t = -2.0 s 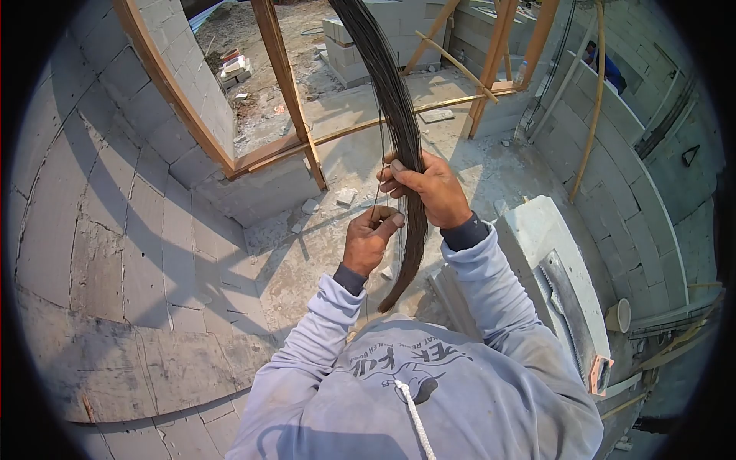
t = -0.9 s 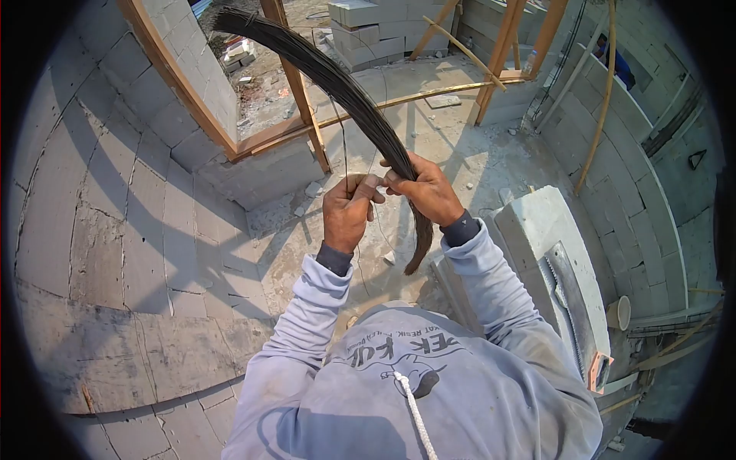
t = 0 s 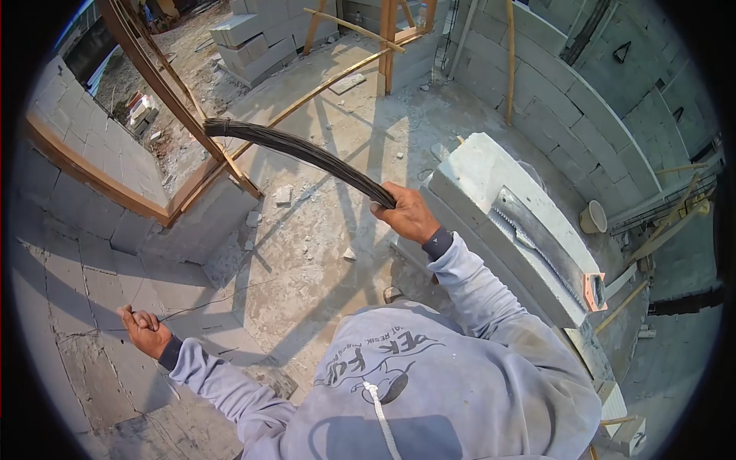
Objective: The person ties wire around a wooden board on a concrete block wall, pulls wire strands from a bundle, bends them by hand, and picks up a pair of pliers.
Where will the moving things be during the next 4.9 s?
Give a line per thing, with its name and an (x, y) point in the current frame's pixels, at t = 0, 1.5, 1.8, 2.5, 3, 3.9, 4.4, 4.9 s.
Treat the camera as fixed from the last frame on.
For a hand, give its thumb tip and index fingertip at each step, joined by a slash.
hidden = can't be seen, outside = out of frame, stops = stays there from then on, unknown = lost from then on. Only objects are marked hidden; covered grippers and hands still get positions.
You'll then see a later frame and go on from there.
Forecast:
bundle of dark tie wire: (345, 172) (327, 118) (242, 228) (269, 300) stops
thin wire strand: (173, 314) (209, 312) (233, 327) (209, 333) (222, 359) (197, 330) (198, 346) (192, 356)
left hand: (119, 308)/(128, 300) (191, 296)/(204, 295) (197, 313)/(206, 309) (184, 326)/(191, 320) (206, 341)/(213, 340) (169, 324)/(176, 316) (166, 346)/(172, 337) (162, 358)/(168, 349)
right hand: (375, 209)/(382, 202) (313, 162)/(320, 157) (245, 268)/(237, 244) (235, 336)/(243, 337) (235, 362)/(235, 354) (271, 332)/(273, 330) (269, 347)/(265, 352) (273, 345)/(265, 354)

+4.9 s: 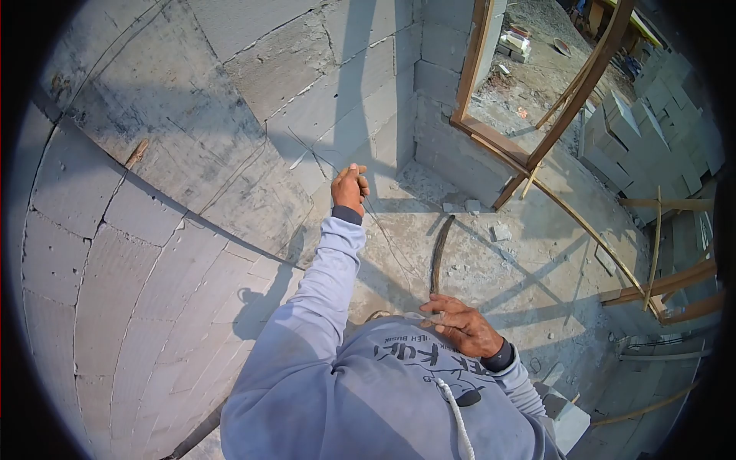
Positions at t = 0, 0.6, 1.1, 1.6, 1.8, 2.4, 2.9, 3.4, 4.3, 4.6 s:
thin wire strand: (366, 202) (357, 203) (347, 206) (328, 210) (325, 214) (319, 223) (315, 223) (410, 214) (413, 209) (415, 221)
left hand: (352, 164)/(363, 170) (338, 165)/(348, 168) (316, 164)/(327, 164) (290, 169)/(301, 165) (286, 172)/(297, 170) (281, 186)/(293, 184) (269, 179)/(282, 178) (406, 199)/(411, 210) (419, 208)/(427, 219) (425, 222)/(426, 239)
right hand: (437, 331)/(425, 323) (448, 328)/(453, 330) (467, 306)/(462, 306) (456, 298)/(449, 303) (446, 302)/(442, 311) (453, 321)/(449, 325) (447, 294)/(440, 281) (443, 224)/(437, 218) (425, 206)/(421, 195) (431, 220)/(425, 213)

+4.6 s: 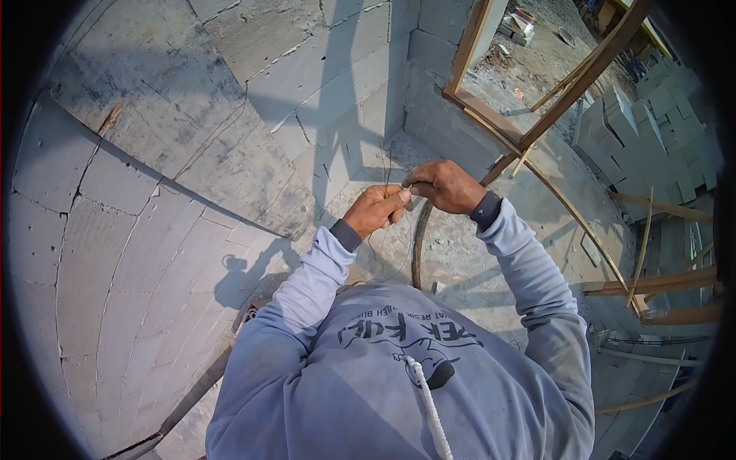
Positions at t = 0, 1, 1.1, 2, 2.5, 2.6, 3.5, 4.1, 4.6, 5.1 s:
thin wire strand: (397, 190) (346, 178) (349, 179) (338, 169) (332, 174) (331, 174) (334, 171) (342, 173) (344, 176) (337, 177)
left hand: (408, 191)/(408, 210) (346, 144)/(354, 157) (347, 144)/(356, 157) (317, 125)/(330, 139) (305, 111)/(321, 127) (305, 115)/(320, 130) (302, 117)/(323, 123) (311, 124)/(334, 128) (310, 125)/(332, 133) (294, 135)/(316, 135)
right hand: (415, 190)/(409, 182) (389, 239)/(399, 235) (395, 234)/(403, 231) (358, 222)/(369, 214) (349, 233)/(361, 224) (355, 229)/(372, 211) (359, 209)/(356, 218) (361, 218)/(353, 219) (354, 223)/(349, 230) (357, 216)/(355, 224)

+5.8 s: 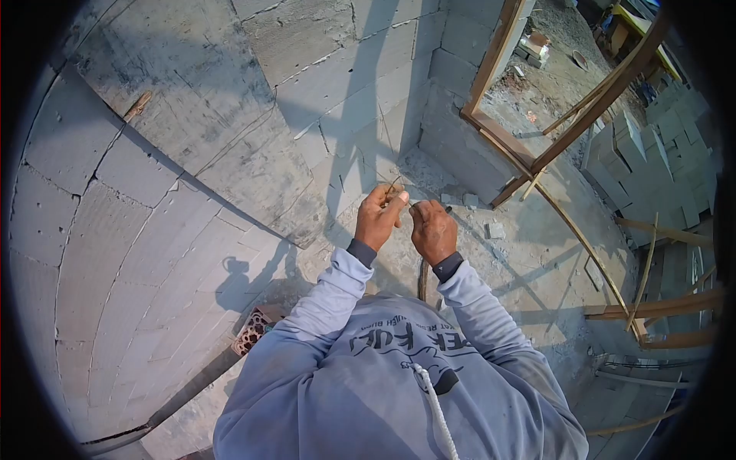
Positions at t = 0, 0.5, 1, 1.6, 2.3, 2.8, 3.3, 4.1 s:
thin wire strand: (398, 191) (397, 211) (384, 208) (383, 206) (391, 203) (398, 210) (416, 208) (471, 239)
left hand: (401, 195)/(402, 193) (394, 195)/(400, 202) (381, 184)/(385, 190) (387, 190)/(392, 185) (392, 193)/(397, 192) (404, 192)/(410, 198) (418, 183)/(421, 189) (485, 200)/(484, 210)
right hand: (415, 211)/(419, 214) (409, 218)/(415, 225) (397, 214)/(405, 220) (394, 210)/(396, 227) (396, 222)/(402, 227) (406, 229)/(399, 238) (413, 230)/(420, 236) (459, 273)/(460, 277)

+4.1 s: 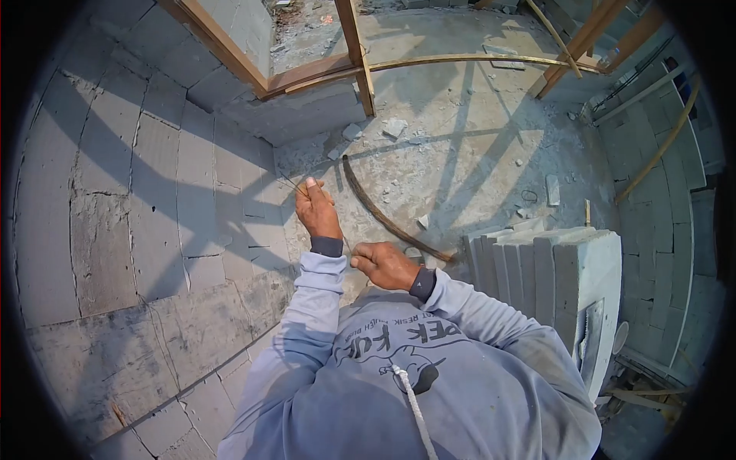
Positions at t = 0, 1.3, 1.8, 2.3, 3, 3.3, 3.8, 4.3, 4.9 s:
bundle of dark tie wire: (384, 221) (384, 221) (384, 221) (384, 221) (384, 221) (384, 221) (381, 224) (381, 205) (397, 166)
thin wire strand: (333, 224) (327, 117) (342, 152) (408, 161) (430, 240) (382, 222) (371, 232) (373, 202) (381, 171)
left hand: (307, 181)/(319, 185) (304, 92)/(313, 101) (342, 122)/(343, 130) (406, 124)/(412, 137) (428, 227)/(422, 235) (390, 202)/(393, 209) (379, 224)/(378, 226) (379, 203)/(378, 206) (385, 170)/(387, 179)
right hand: (355, 260)/(362, 259) (357, 146)/(350, 150) (349, 184)/(347, 190) (421, 208)/(411, 215) (433, 256)/(429, 260) (387, 236)/(386, 241) (392, 232)/(395, 226) (384, 210)/(389, 217) (392, 167)/(397, 180)

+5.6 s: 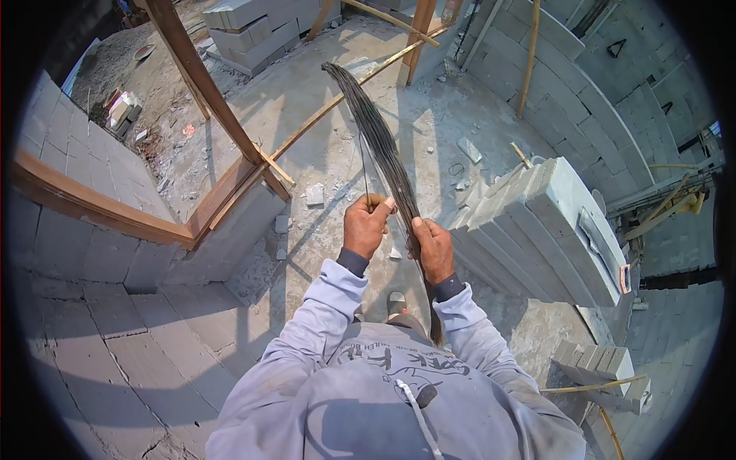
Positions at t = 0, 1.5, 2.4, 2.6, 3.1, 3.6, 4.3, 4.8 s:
bundle of dark tie wire: (407, 207) (409, 216) (386, 252) (387, 230) (450, 276) (458, 301) stops
thin wire strand: (367, 198) (366, 205) (378, 128) (425, 189) (345, 115) (467, 206) (458, 95) (530, 64)
left hand: (391, 200)/(389, 206) (387, 211)/(389, 216) (383, 91)/(393, 93) (434, 163)/(438, 167) (342, 78)/(355, 81) (465, 182)/(465, 188) (462, 92)/(460, 97) (530, 66)/(529, 69)
right hand: (418, 219)/(410, 234) (405, 238)/(409, 249) (437, 277)/(443, 271) (434, 232)/(436, 235) (486, 266)/(490, 266) (524, 247)/(518, 249) (470, 182)/(470, 187) (528, 76)/(527, 80)

